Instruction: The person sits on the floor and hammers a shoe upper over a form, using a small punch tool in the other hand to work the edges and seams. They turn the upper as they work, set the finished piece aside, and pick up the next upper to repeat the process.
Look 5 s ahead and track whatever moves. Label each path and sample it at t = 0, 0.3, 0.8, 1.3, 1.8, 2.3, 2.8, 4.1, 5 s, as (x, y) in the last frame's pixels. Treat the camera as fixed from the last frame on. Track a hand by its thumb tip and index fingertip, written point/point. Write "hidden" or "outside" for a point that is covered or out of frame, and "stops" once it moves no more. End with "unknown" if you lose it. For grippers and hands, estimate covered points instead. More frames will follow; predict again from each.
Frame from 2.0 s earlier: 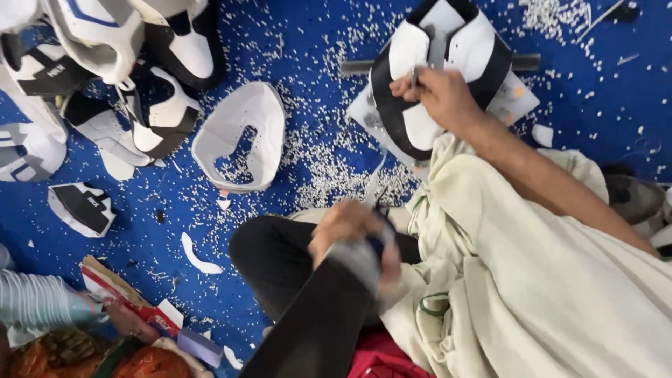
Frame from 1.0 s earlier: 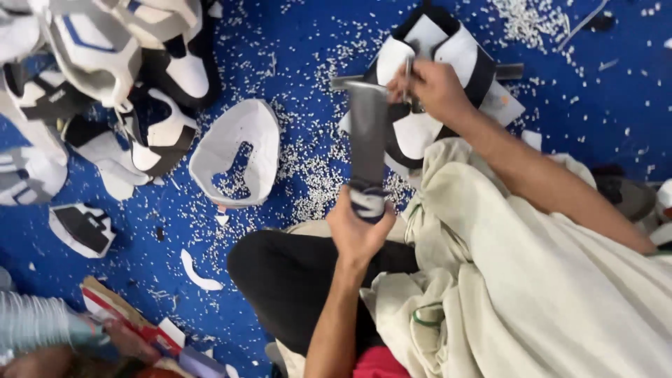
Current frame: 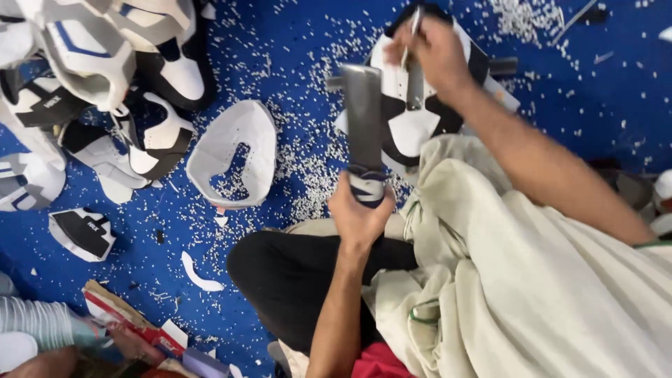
flat metal hammer bar with wrapped handle: (363, 131) (366, 146) (294, 300) (355, 207) (380, 193) stops
small metal punch: (412, 34) (398, 61) (402, 34) (525, 13) (537, 26) outside hidden hidden (475, 91)
black and white shoe upper: (422, 86) (422, 86) (422, 86) (422, 86) outside outside outside stops
left hand: (391, 184)/(369, 179) (394, 175)/(367, 161) (388, 198)/(349, 182) (362, 239)/(331, 231) (336, 29)/(306, 25) (375, 174)/(372, 159) (403, 173)/(404, 159) (382, 123)/(405, 97) (416, 182)/(415, 155)
right hand: (404, 50)/(393, 53) (399, 62)/(393, 61) (392, 42)/(396, 42) (523, 11)/(508, 9) (518, 27)/(508, 24) outside outside (472, 86)/(442, 54) (464, 101)/(450, 92)

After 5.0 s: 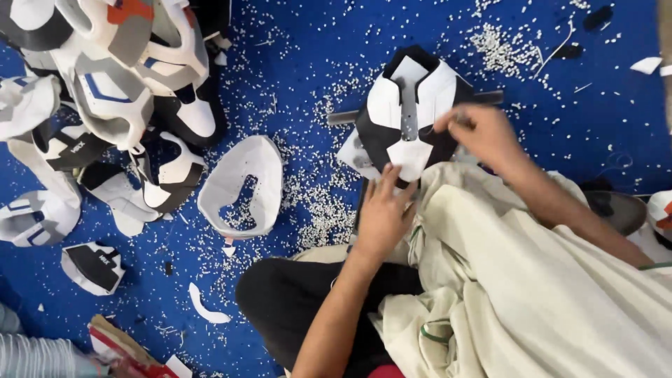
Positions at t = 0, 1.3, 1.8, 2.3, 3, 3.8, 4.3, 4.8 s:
flat metal hammer bar with wrapped handle: (361, 210) (334, 314) (355, 196) (391, 163) (370, 161) (400, 148) (312, 335) (335, 176)
small metal punch: (462, 121) (419, 131) (421, 106) (417, 116) (428, 81) (428, 71) (427, 64) (414, 72)
left hand: (413, 207)/(410, 181) (409, 246)/(374, 217) (390, 246)/(366, 231) (403, 223)/(379, 205) (401, 219)/(376, 208) (407, 202)/(381, 188) (399, 245)/(366, 233) (379, 228)/(355, 221)
right hand: (452, 130)/(439, 122) (411, 136)/(398, 124) (416, 106)/(411, 110) (416, 120)/(407, 120) (420, 85)/(416, 90) (418, 99)/(404, 94) (418, 69)/(418, 75) (408, 79)/(403, 76)

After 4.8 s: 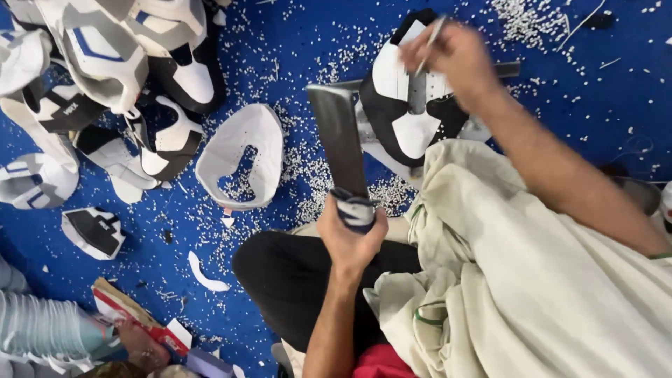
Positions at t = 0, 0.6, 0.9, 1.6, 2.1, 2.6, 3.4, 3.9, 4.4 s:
flat metal hammer bar with wrapped handle: (341, 152) (387, 146) (319, 234) (316, 283) (332, 224) (341, 201) (355, 167) (366, 207) (366, 207)
small metal punch: (430, 44) (410, 71) (401, 83) (404, 71) (402, 67) (402, 56) (454, 14) (503, 67) (507, 112)
left hand: (384, 208)/(360, 200) (391, 209)/(369, 197) (383, 240)/(347, 224) (386, 204)/(357, 195) (389, 193)/(363, 180) (388, 184)/(362, 175) (371, 223)/(347, 215) (387, 104)/(358, 97) (357, 109)/(340, 98)
right hand: (424, 52)/(419, 49) (399, 108)/(388, 99) (395, 80)/(392, 83) (399, 76)/(397, 80) (398, 71)/(392, 69) (393, 65)/(390, 62) (460, 6)/(451, 15) (483, 69)/(486, 50) (499, 106)/(501, 86)

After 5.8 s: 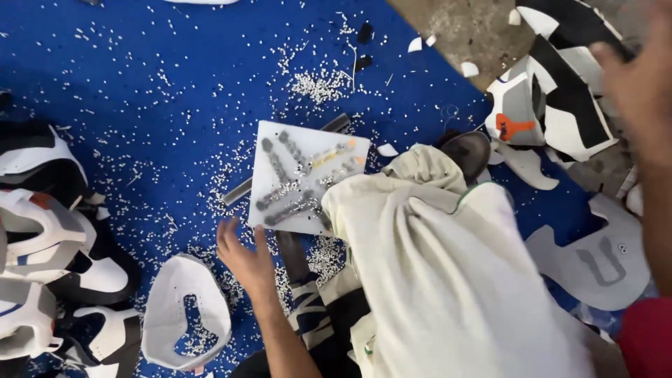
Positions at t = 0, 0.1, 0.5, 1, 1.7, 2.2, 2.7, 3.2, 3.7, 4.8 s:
flat metal hammer bar with wrapped handle: (300, 283) (300, 283) (300, 283) (300, 283) (300, 283) (300, 283) (300, 283) (300, 283) (295, 286) (257, 276)
small metal punch: hidden hidden hidden hidden hidden hidden hidden (320, 139) (296, 164) (293, 158)
black and white shoe upper: hidden hidden (487, 70) (359, 77) (259, 224) (230, 105) (283, 170) stops
black and white shoe upper: hidden hidden (519, 60) (455, 112) stops
left hand: (263, 229)/(233, 221) (268, 244)/(245, 233) (305, 275)/(290, 261) (314, 284)/(301, 270) (237, 244)/(240, 235) (196, 141)/(182, 126) (291, 223)/(300, 201) (325, 236)/(316, 220) (327, 322)/(286, 304) (313, 294)/(287, 303)
right hand: (591, 64)/(618, 40) (597, 79)/(618, 74) (455, 107)/(471, 99) (384, 137)/(389, 122) (328, 242)/(315, 238) (256, 97)/(231, 76) (339, 189)/(307, 181) (319, 156)/(306, 155) (292, 168)/(289, 170) (287, 161)/(287, 165)

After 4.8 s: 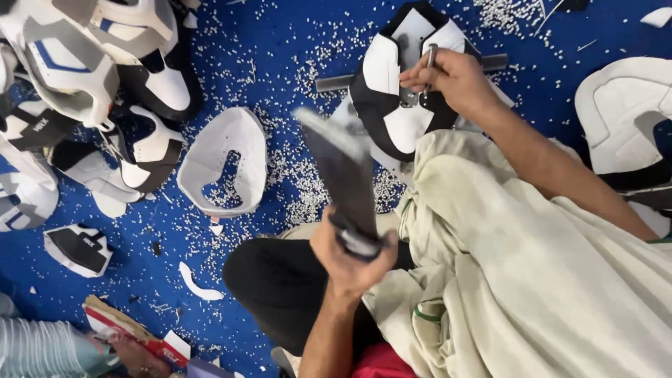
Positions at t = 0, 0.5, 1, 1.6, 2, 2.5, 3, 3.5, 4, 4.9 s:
flat metal hammer bar with wrapped handle: (342, 178) (401, 134) (397, 128) (394, 122) (392, 125) (401, 106) (316, 211) (357, 149) (366, 135) (364, 149)
small metal punch: (429, 69) (438, 63) (432, 64) (442, 24) (446, 25) (433, 41) (390, 81) (393, 82) (389, 80) (382, 77)
left hand: (390, 230)/(358, 223) (406, 194)/(381, 184) (405, 185)/(383, 177) (413, 190)/(383, 174) (402, 179)/(380, 169) (404, 176)/(381, 165) (375, 250)/(346, 238) (382, 198)/(360, 192) (385, 190)/(363, 180) (381, 180)/(351, 170)
right hand: (421, 69)/(416, 74) (433, 63)/(426, 65) (428, 67)/(423, 66) (435, 26)/(431, 32) (438, 27)/(432, 34) (420, 43)/(416, 45) (384, 82)/(380, 88) (388, 78)/(381, 79) (385, 88)/(376, 82) (388, 78)/(376, 71)

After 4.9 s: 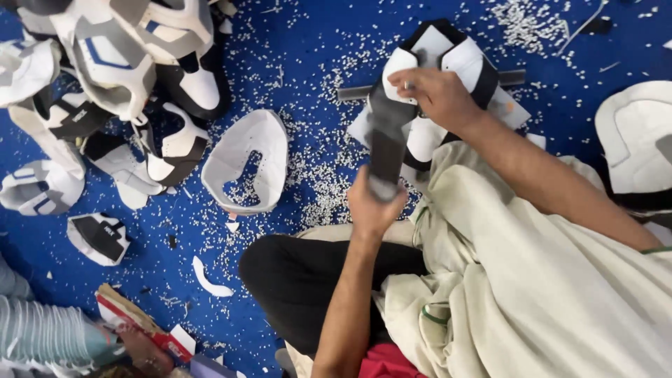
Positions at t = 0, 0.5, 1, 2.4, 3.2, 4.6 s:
flat metal hammer bar with wrapped handle: (386, 152) (376, 174) (309, 299) (380, 191) (380, 191) (372, 212)
small metal punch: (406, 85) (411, 64) (417, 36) hidden outside (442, 88)
black and white shoe upper: (430, 92) (430, 92) (430, 92) outside (103, 165) (103, 165)
black and white shoe upper: (636, 145) (636, 145) (636, 145) (621, 169) outside (435, 92)
left hand: (400, 184)/(371, 172) (394, 180)/(381, 181) (394, 210)/(368, 194) (310, 68)/(278, 62) (399, 27)/outside (380, 251)/(353, 219)
right hand: (412, 87)/(400, 79) (408, 71)/(402, 64) (405, 41)/(407, 41) (667, 150)/outside (479, 10)/outside (437, 89)/(432, 90)

